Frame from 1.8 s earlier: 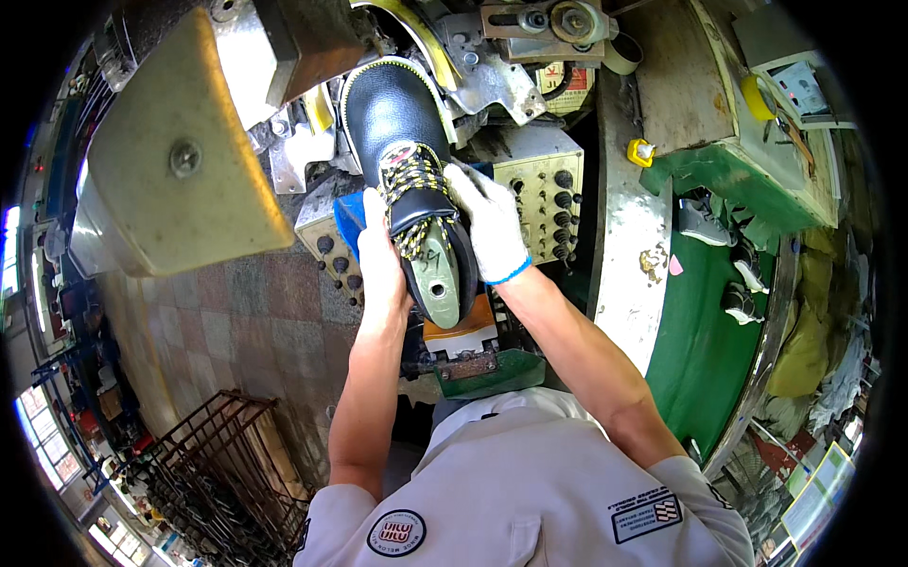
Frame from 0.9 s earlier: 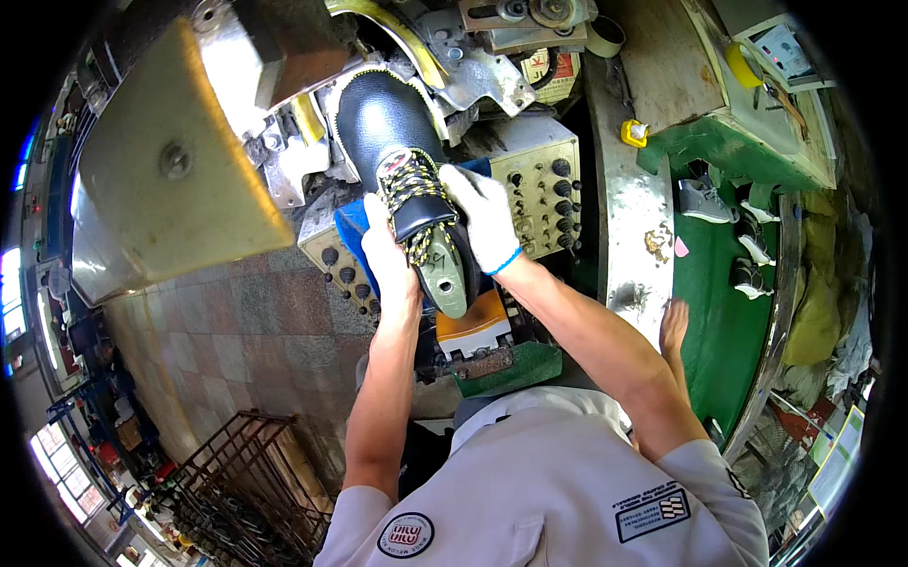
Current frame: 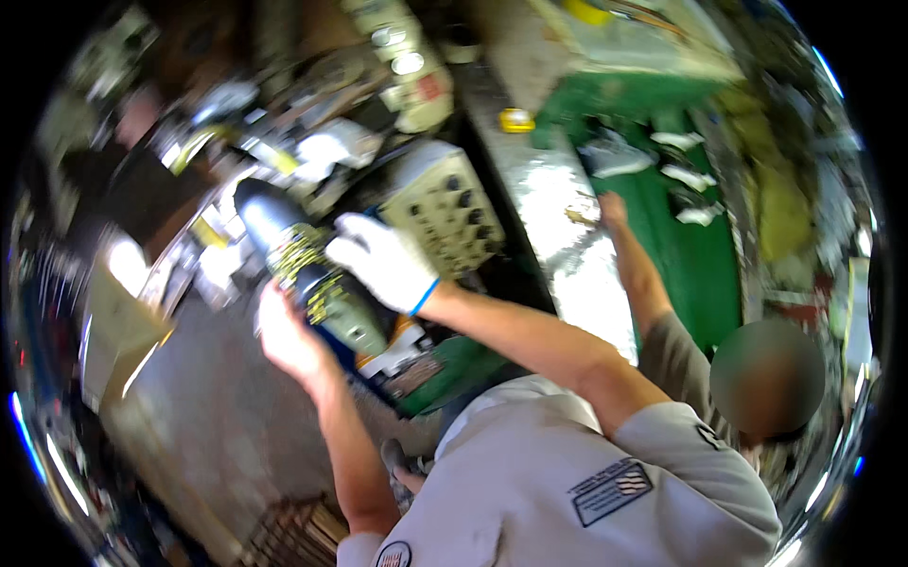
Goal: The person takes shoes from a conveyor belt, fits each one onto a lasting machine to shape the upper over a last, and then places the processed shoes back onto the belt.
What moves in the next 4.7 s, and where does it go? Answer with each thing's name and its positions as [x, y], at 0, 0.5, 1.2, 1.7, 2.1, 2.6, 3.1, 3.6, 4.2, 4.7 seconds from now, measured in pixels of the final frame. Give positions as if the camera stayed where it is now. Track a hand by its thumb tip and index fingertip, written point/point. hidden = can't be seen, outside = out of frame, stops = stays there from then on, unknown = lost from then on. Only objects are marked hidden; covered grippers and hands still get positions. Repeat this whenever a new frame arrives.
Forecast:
black shoe with yellow-black laces: [302, 262] [300, 244] [297, 256] [288, 250] [288, 253] [293, 254] [306, 266] stops
left hand: [278, 298]/[281, 283] [327, 287]/[289, 269] [329, 288]/[296, 269] [343, 287]/[297, 273] [345, 286]/[297, 273] [343, 288]/[298, 273] [340, 289]/[295, 276] [347, 284]/[287, 288] [355, 282]/[311, 291] [359, 280]/[320, 282]
right hand: [337, 251]/[346, 227] [359, 323]/[347, 289] [361, 317]/[354, 291] [372, 305]/[360, 280] unknown

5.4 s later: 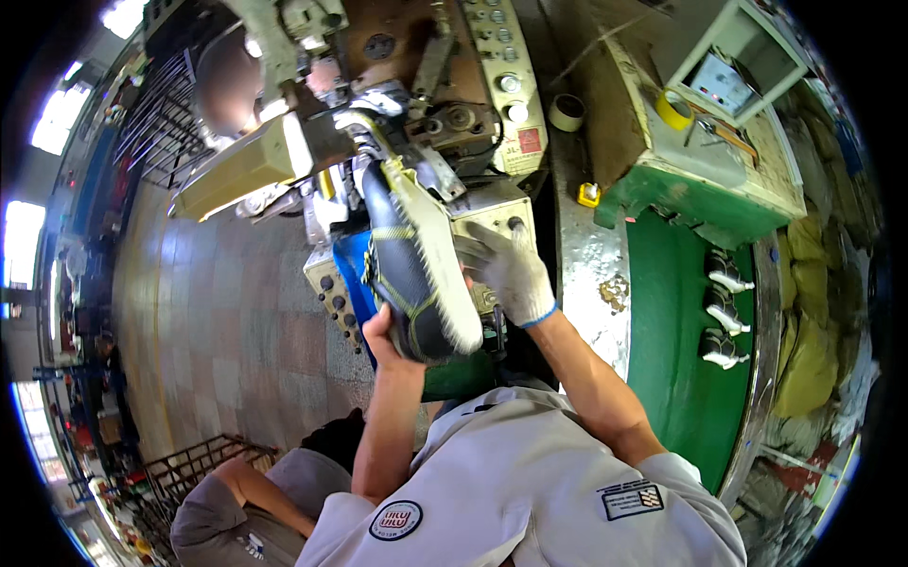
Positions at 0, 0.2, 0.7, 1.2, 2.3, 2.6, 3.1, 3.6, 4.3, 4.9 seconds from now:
black shoe with yellow-black laces: [418, 262] [474, 282] [540, 323] [569, 350] [606, 353] [614, 357] [642, 366] [663, 427] stops
black shoe with yellow-black laces: [722, 349] [722, 349] [722, 349] [722, 349] [722, 349] [722, 349] [722, 349] [722, 349] [703, 350] [597, 255]
left hand: [386, 304]/[426, 257] [420, 322]/[451, 306] [505, 279]/[522, 276] [568, 297]/[569, 300] [617, 314]/[609, 312] [624, 318]/[618, 317] [657, 329]/[650, 332] [599, 368]/[592, 363] [616, 338]/[608, 333] [571, 255]/[570, 255]
right hand: [514, 225]/[464, 225] [511, 227]/[471, 218] [562, 316]/[554, 257] [593, 356]/[583, 291] [622, 347]/[607, 303] [636, 350]/[614, 306] [662, 351]/[653, 329] [676, 389]/[672, 404] [689, 347]/[699, 354] [584, 312]/[639, 277]

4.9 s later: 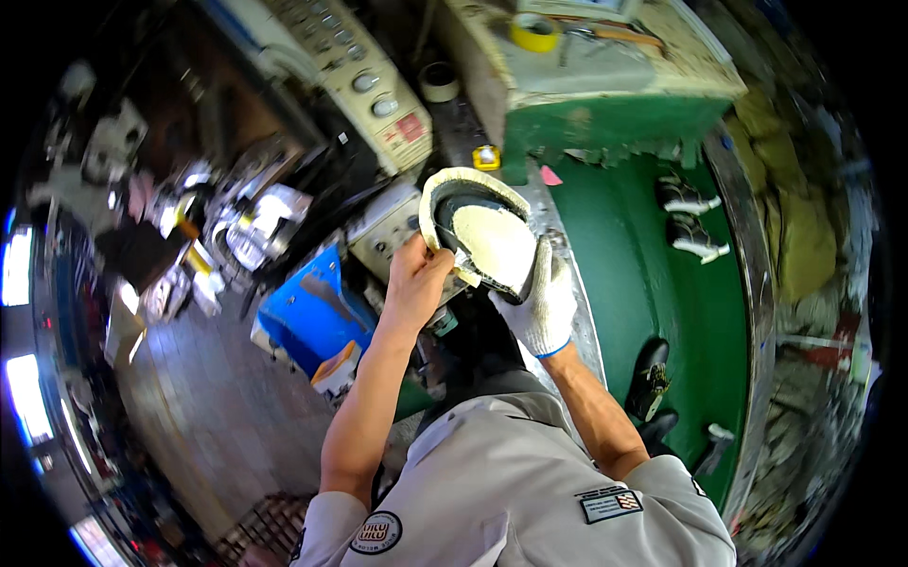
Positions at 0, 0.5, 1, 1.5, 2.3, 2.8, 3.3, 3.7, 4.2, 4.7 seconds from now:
black shoe with yellow-black laces: [480, 237] [360, 251] [313, 264] [293, 305] [265, 291] [267, 287] stops
left hand: [450, 249]/[453, 247] [329, 268]/[343, 277] [282, 287]/[281, 307] [252, 290]/[258, 274] [246, 299]/[252, 284] [247, 303]/[270, 286] [255, 301]/[279, 279] stops
right hand: [501, 294]/[545, 239] [420, 300]/[429, 223] [386, 301]/[375, 225] [325, 312]/[313, 305] [275, 272]/[281, 261] [278, 264]/[283, 260] [278, 267]/[290, 239] [279, 263]/[286, 247] [286, 264]/[284, 257] [286, 268]/[288, 265]

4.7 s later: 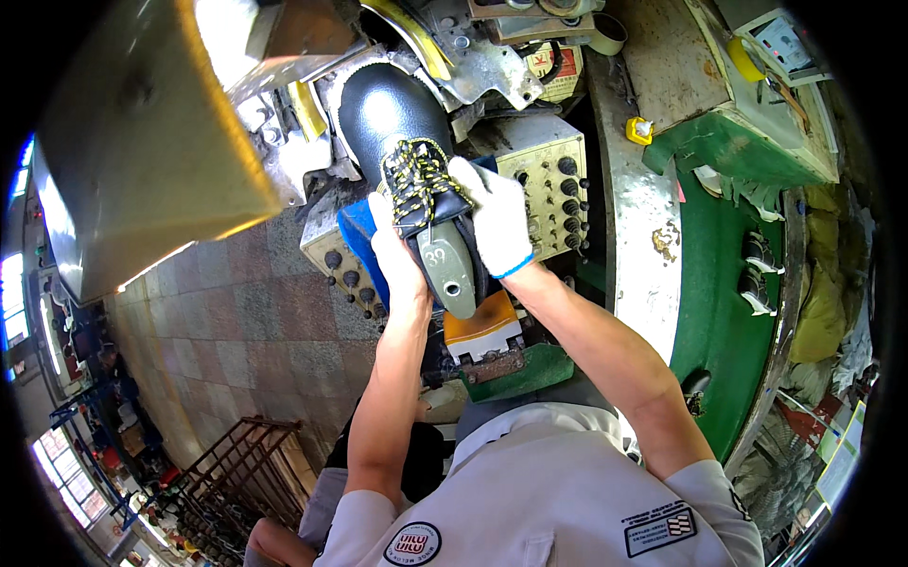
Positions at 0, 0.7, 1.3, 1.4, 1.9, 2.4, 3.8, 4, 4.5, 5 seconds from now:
black shoe with yellow-black laces: [416, 184] [415, 184] [425, 197] [428, 210] [413, 191] [387, 185] [435, 142] [496, 139] [556, 170] [561, 192]
left hand: [371, 198]/[411, 183] [368, 197]/[407, 178] [390, 251]/[375, 220] [434, 253]/[382, 222] [467, 227]/[412, 212] [465, 219]/[388, 220] [482, 201]/[435, 182] [522, 241]/[526, 211] [520, 329]/[560, 303] [506, 314]/[548, 294]
right hand: [454, 169]/[442, 165] [453, 166]/[440, 166] [525, 199]/[519, 184] [555, 215]/[543, 199] [610, 250]/[589, 230] [613, 241]/[585, 219] [620, 164]/[582, 143] [623, 151]/[583, 126] [575, 161]/[534, 137] [541, 188]/[507, 164]

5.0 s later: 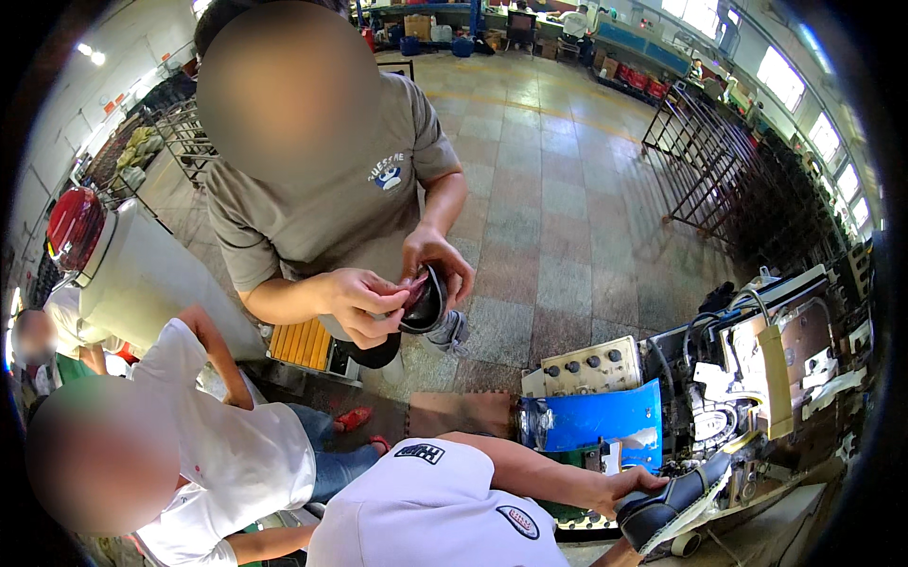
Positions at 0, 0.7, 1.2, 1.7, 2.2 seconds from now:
black shoe with yellow-black laces: [678, 502] [670, 506] [634, 509] [615, 550] outside
left hand: [666, 479]/[671, 496] [656, 489]/[651, 515] [686, 434]/[680, 444] [648, 542]/[651, 534] outside
right hand: [685, 492]/[682, 478] [683, 495]/[679, 483] [675, 523]/[672, 496] outside/[656, 546] outside

